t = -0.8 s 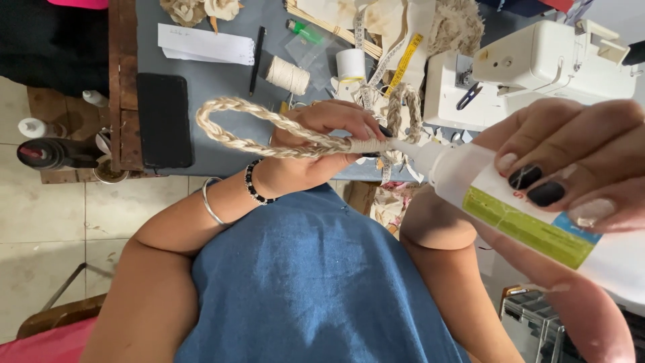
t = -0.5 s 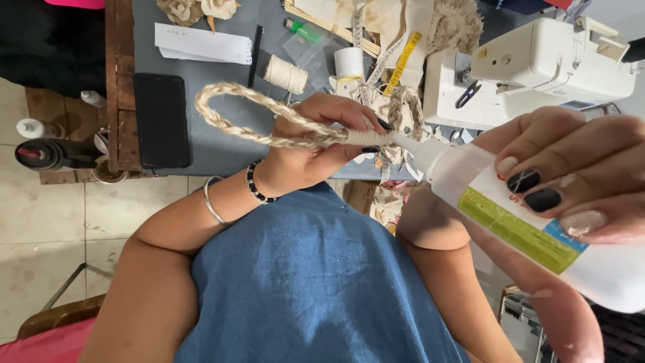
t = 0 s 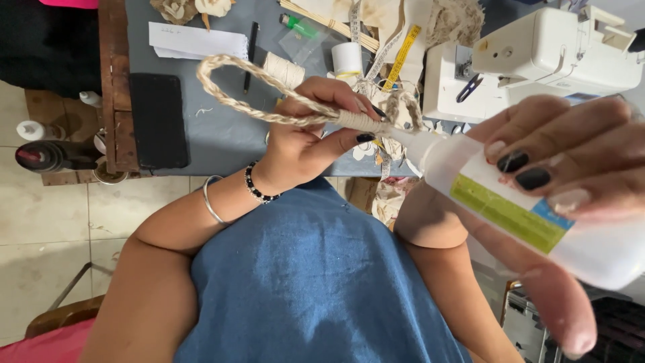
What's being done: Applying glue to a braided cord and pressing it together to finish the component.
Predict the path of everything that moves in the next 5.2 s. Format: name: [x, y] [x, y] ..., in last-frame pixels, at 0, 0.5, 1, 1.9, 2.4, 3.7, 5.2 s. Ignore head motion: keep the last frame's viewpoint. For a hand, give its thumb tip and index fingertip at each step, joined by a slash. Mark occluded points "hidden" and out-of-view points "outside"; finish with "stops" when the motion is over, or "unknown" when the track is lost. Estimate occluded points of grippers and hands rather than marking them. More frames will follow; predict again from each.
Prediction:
braided beige cord with loop: [343, 118] [245, 105] [313, 128] [321, 135] [327, 149] [326, 132] [326, 123]
white glue bottle with green and blue label: [519, 202] [434, 124] [365, 126] stops
left hand: [360, 130]/[355, 108] [285, 112]/[258, 95] [324, 134]/[319, 122] [332, 141]/[330, 128] [335, 153]/[334, 139] [338, 139]/[337, 131] [339, 141]/[339, 126]
right hand: [605, 259]/[571, 158] [420, 133]/[430, 114] [362, 146]/[367, 138] [360, 162]/[364, 146] [347, 156]/[354, 144] [346, 156]/[350, 141] [372, 190]/[352, 147]

